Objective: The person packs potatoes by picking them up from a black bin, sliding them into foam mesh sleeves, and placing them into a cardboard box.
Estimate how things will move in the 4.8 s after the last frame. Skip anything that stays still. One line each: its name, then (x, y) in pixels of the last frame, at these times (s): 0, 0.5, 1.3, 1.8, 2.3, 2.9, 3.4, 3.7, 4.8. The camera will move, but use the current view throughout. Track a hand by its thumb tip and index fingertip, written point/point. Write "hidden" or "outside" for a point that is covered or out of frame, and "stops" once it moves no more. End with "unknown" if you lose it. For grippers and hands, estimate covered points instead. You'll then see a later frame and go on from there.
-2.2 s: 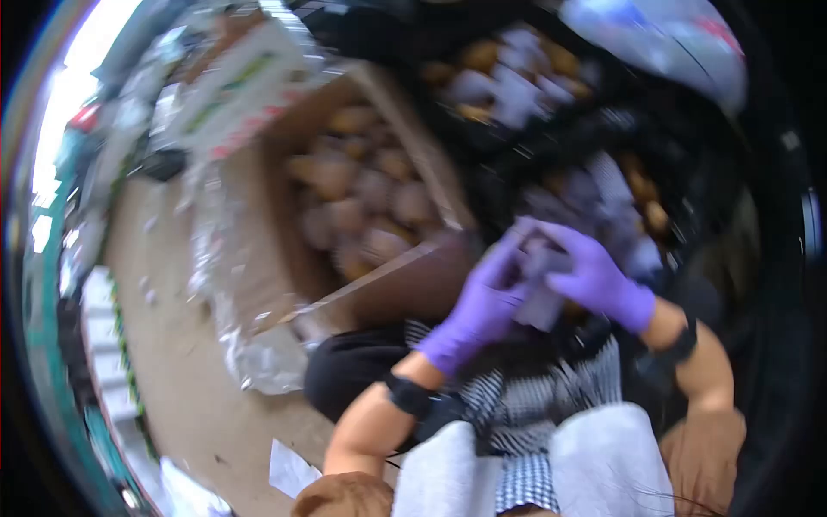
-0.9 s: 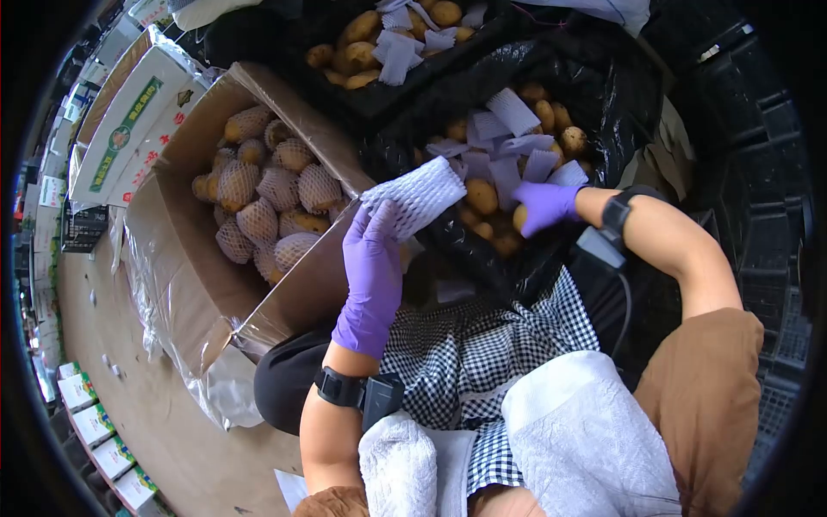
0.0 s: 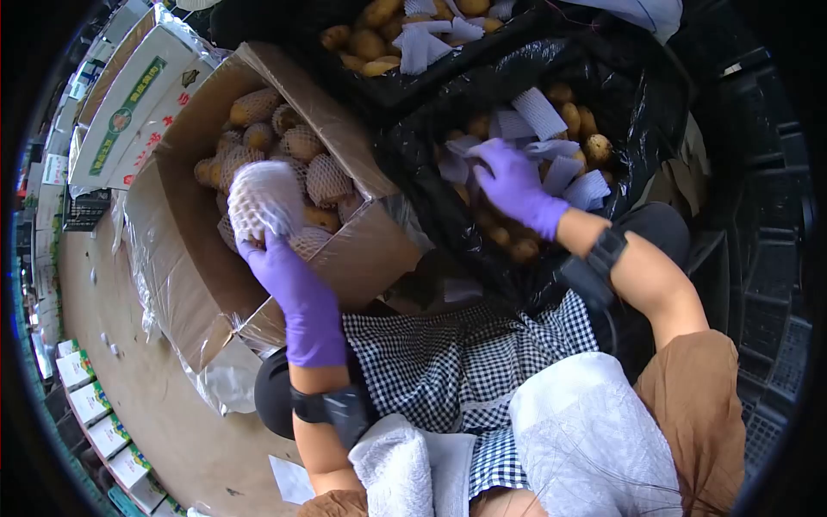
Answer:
white foam mesh sleeve: (265, 200) (294, 208) stops
yellow potato: (265, 207) (295, 210) stops
white foam mesh sleeve: (463, 153) (476, 245) (486, 248) (507, 259) (388, 165) (375, 154) (257, 121) stops
yellow potato: hidden hidden hidden hidden (486, 129) (370, 184) (259, 124) stops
white foam mesh sleeve: hidden hidden hidden hidden hidden hidden (479, 128) (462, 223) (462, 218)
left hand: (273, 207)/(252, 205) (476, 240)/(462, 182) (458, 248)/(441, 225) (486, 252)/(483, 231) (372, 184)/(367, 163) (392, 192)/(352, 159) (286, 149)/(280, 122) (432, 215)/(417, 163) (443, 227)/(437, 209)
right hand: (476, 168)/(471, 149) (499, 235)/(480, 210) (474, 143)/(469, 127) (467, 135)/(483, 123) (493, 85)/(478, 97) (389, 172)/(383, 159) (480, 135)/(486, 124) (456, 200)/(443, 216) (528, 94)/(529, 94)

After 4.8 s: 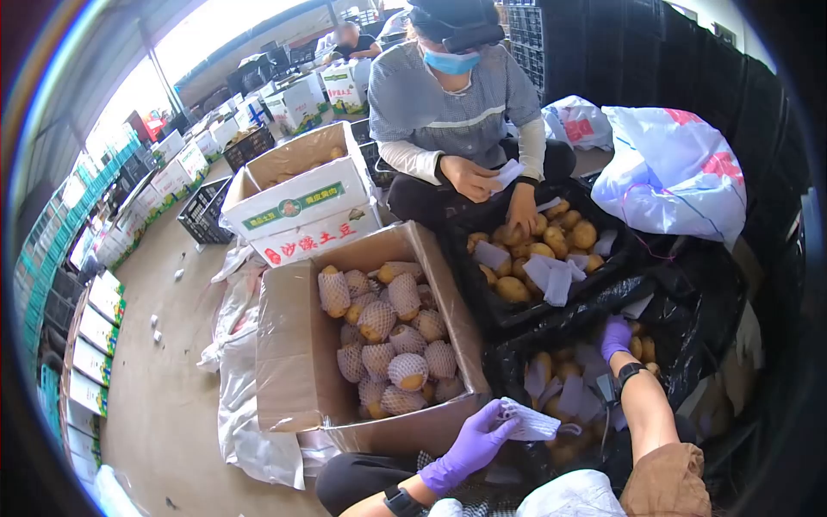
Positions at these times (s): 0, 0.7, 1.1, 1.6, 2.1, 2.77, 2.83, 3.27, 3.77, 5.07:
white foam mesh sleeve: (527, 421) (494, 424) (515, 396) (340, 309) (349, 337) stops
yellow potato: hidden (515, 446) (490, 439) (338, 320) (349, 341) stops
white foam mesh sleeve: hidden hidden hidden (538, 371) (503, 435) (517, 422) (506, 416) (502, 386) (512, 373) (355, 384)
yellow potato: hidden hidden hidden hidden hidden hidden hidden (585, 350) (509, 411) (355, 387)
left hand: (514, 424)/(514, 413) (477, 464)/(504, 424) (465, 453)/(476, 428) (357, 337)/(336, 313) (516, 435)/(523, 398) (518, 411)/(515, 393) (511, 403)/(508, 386) (499, 394)/(499, 377) (492, 417)/(496, 386) (540, 450)/(543, 432)
right hand: (607, 326)/(608, 325) (494, 467)/(481, 439) (519, 386)/(520, 390) (532, 383)/(533, 366) (527, 426)/(518, 409) (580, 365)/(581, 358) (587, 366)/(588, 359) (579, 348)/(578, 338) (518, 385)/(513, 380) (555, 448)/(553, 434)

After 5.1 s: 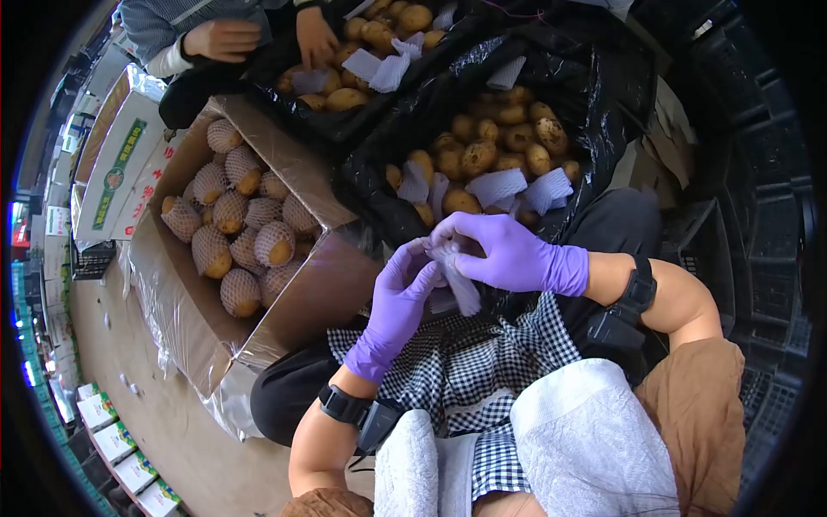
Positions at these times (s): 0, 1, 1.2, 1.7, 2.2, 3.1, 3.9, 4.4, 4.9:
white foam mesh sleeve: (452, 274) (435, 251) (403, 235) (359, 215) (355, 218) (296, 217) (298, 223) stops
yellow potato: (550, 134) (550, 134) (550, 134) (507, 147) (369, 252) (295, 221) (301, 226) stops
white foam mesh sleeve: hidden hidden hidden hidden hidden (422, 163) (439, 259) (376, 216) (376, 216)
left hand: (439, 269)/(434, 242) (415, 243)/(419, 226) (384, 238)/(378, 219) (332, 224)/(334, 208) (329, 281)/(348, 211) (310, 234)/(294, 213) (412, 258)/(402, 240) (352, 243)/(361, 221) (364, 287)/(360, 230)
right hand: (454, 261)/(442, 242) (423, 211)/(422, 200) (429, 205)/(427, 202) (503, 155)/(502, 138) (380, 255)/(354, 236) (429, 170)/(420, 152) (424, 208)/(422, 201) (480, 156)/(472, 131) (377, 275)/(350, 244)

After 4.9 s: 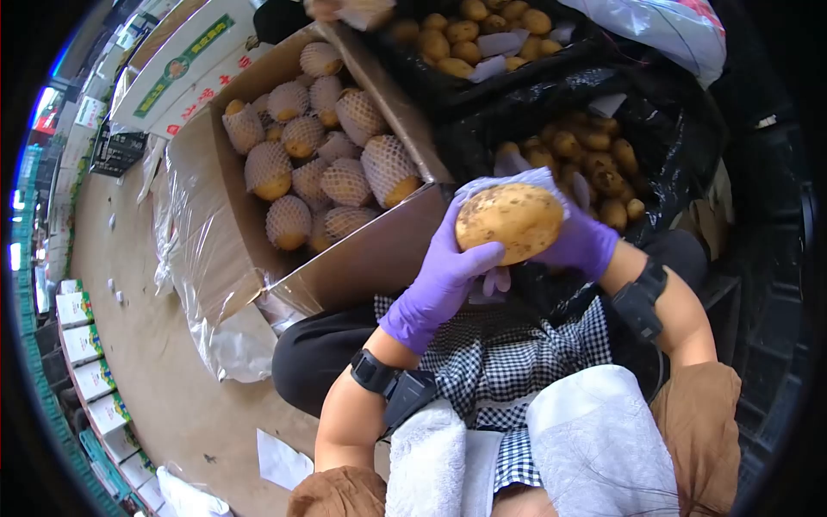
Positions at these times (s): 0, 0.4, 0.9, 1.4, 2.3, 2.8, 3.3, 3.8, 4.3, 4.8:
white foam mesh sleeve: (517, 182) (299, 181) (306, 205) stops
yellow potato: (509, 222) (301, 191) (308, 209) stops
white foam mesh sleeve: hidden hidden (539, 231) (553, 270) (483, 158) (429, 144) (348, 183) (350, 204) stops
yellow potato: hidden hidden hidden hidden (505, 197) (409, 174) (348, 187) (351, 205) stops
white foam mesh sleeve: hidden hidden (520, 167) (564, 194) hidden hidden (535, 189) (514, 260) (511, 230) (477, 178)
left hand: (505, 245)/(493, 191) (328, 201)/(288, 172) (543, 235)/(531, 184) (544, 251)/(545, 233) (472, 184)/(481, 160) (427, 188)/(371, 149) (386, 181)/(382, 160) (495, 251)/(492, 246) (491, 229)/(493, 212) (512, 252)/(480, 177)
right hand: (496, 241)/(479, 200) (526, 135)/(526, 133) (559, 201)/(538, 189) (565, 228)/(559, 216) (537, 207)/(471, 169) (456, 142)/(461, 136) (538, 178)/(534, 153) (509, 221)/(501, 225) (549, 199)/(548, 189) (549, 142)/(520, 161)

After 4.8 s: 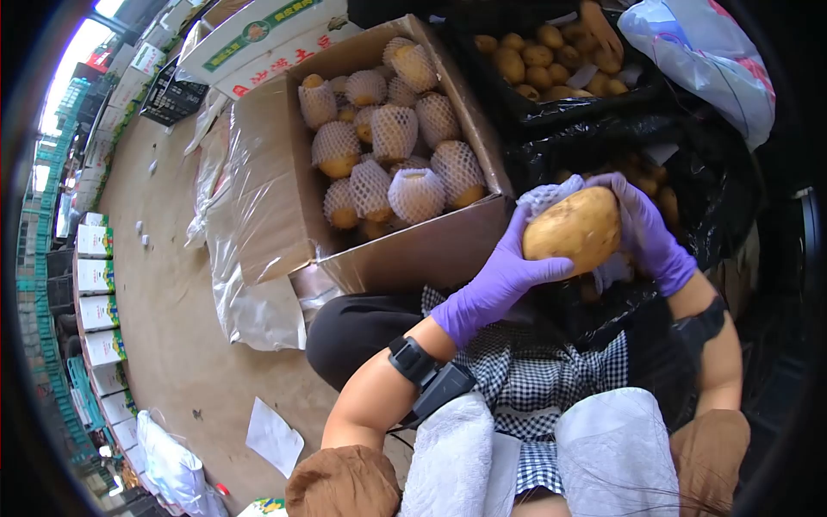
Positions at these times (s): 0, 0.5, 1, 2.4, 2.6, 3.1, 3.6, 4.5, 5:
white foam mesh sleeve: (371, 189) (371, 189) (373, 212) hidden hidden hidden hidden hidden hidden
yellow potato: (372, 193) (372, 193) (374, 217) hidden hidden hidden hidden hidden hidden
white foam mesh sleeve: (549, 196) (418, 152) (254, 197) (365, 155) stops
yellow potato: (571, 231) (416, 189) (258, 209) (366, 161) stops
white foam mesh sleeve: hidden hidden hidden (583, 301) (592, 290) (591, 292) (577, 266) (551, 148) (498, 130)
yellow potato: hidden hidden hidden hidden hidden hidden hidden (542, 198) (487, 155)
left hand: (571, 267)/(550, 197) (434, 186)/(393, 166) (233, 222)/(236, 222) (603, 271)/(605, 229) (595, 264)/(609, 232) (605, 299)/(595, 265) (573, 261)/(571, 251) (555, 198)/(530, 166) (501, 144)/(480, 116)
right hand: (615, 178)/(586, 189) (452, 160)/(460, 154) (355, 216)/(370, 193) (617, 251)/(598, 250) (614, 237)/(599, 233) (600, 245)/(582, 233) (557, 184)/(576, 175) (580, 136)/(582, 129) (536, 155)/(540, 145)

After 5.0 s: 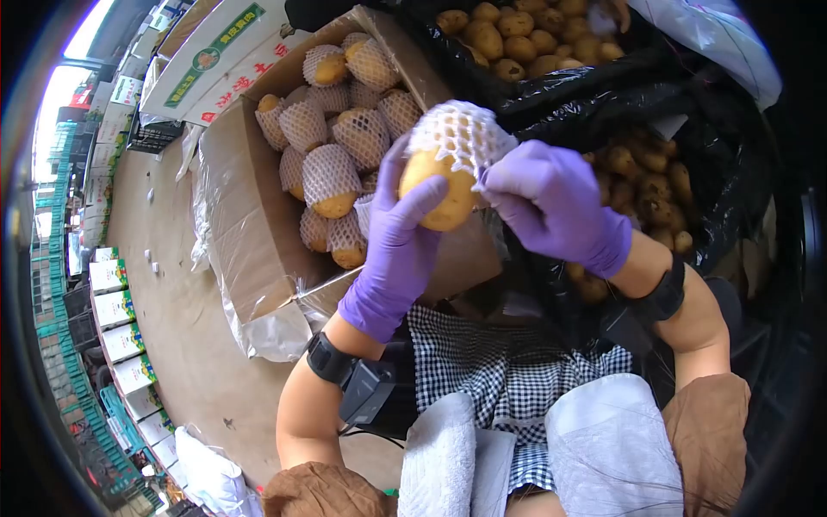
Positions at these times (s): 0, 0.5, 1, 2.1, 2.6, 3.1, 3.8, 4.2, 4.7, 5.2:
white foam mesh sleeve: (459, 140) (355, 97) (339, 85) (332, 88) stops
yellow potato: (446, 174) (349, 109) (336, 91) (330, 95) stops
white foam mesh sleeve: hidden hidden hidden (566, 174) (522, 296) (551, 303) (556, 273) (524, 233) (433, 201) (558, 216)
large yellow potato: hidden hidden hidden hidden hidden hidden hidden hidden (497, 236) (471, 216)
left hand: (445, 181)/(428, 132) (375, 118)/(329, 90) (377, 135)/(368, 100) (539, 251)/(542, 226) (535, 283)/(529, 230) (537, 301)/(531, 267) (541, 282)/(533, 237) (504, 234)/(501, 207) (454, 271)/(472, 175) (405, 237)/(455, 198)
right hand: (493, 188)/(495, 178) (541, 158)/(534, 135) (572, 181)/(575, 159) (564, 179)/(572, 173) (541, 293)/(535, 265) (564, 179)/(565, 177) (561, 201)/(570, 188) (564, 217)/(574, 187) (567, 195)/(520, 122) (535, 144)/(508, 155)

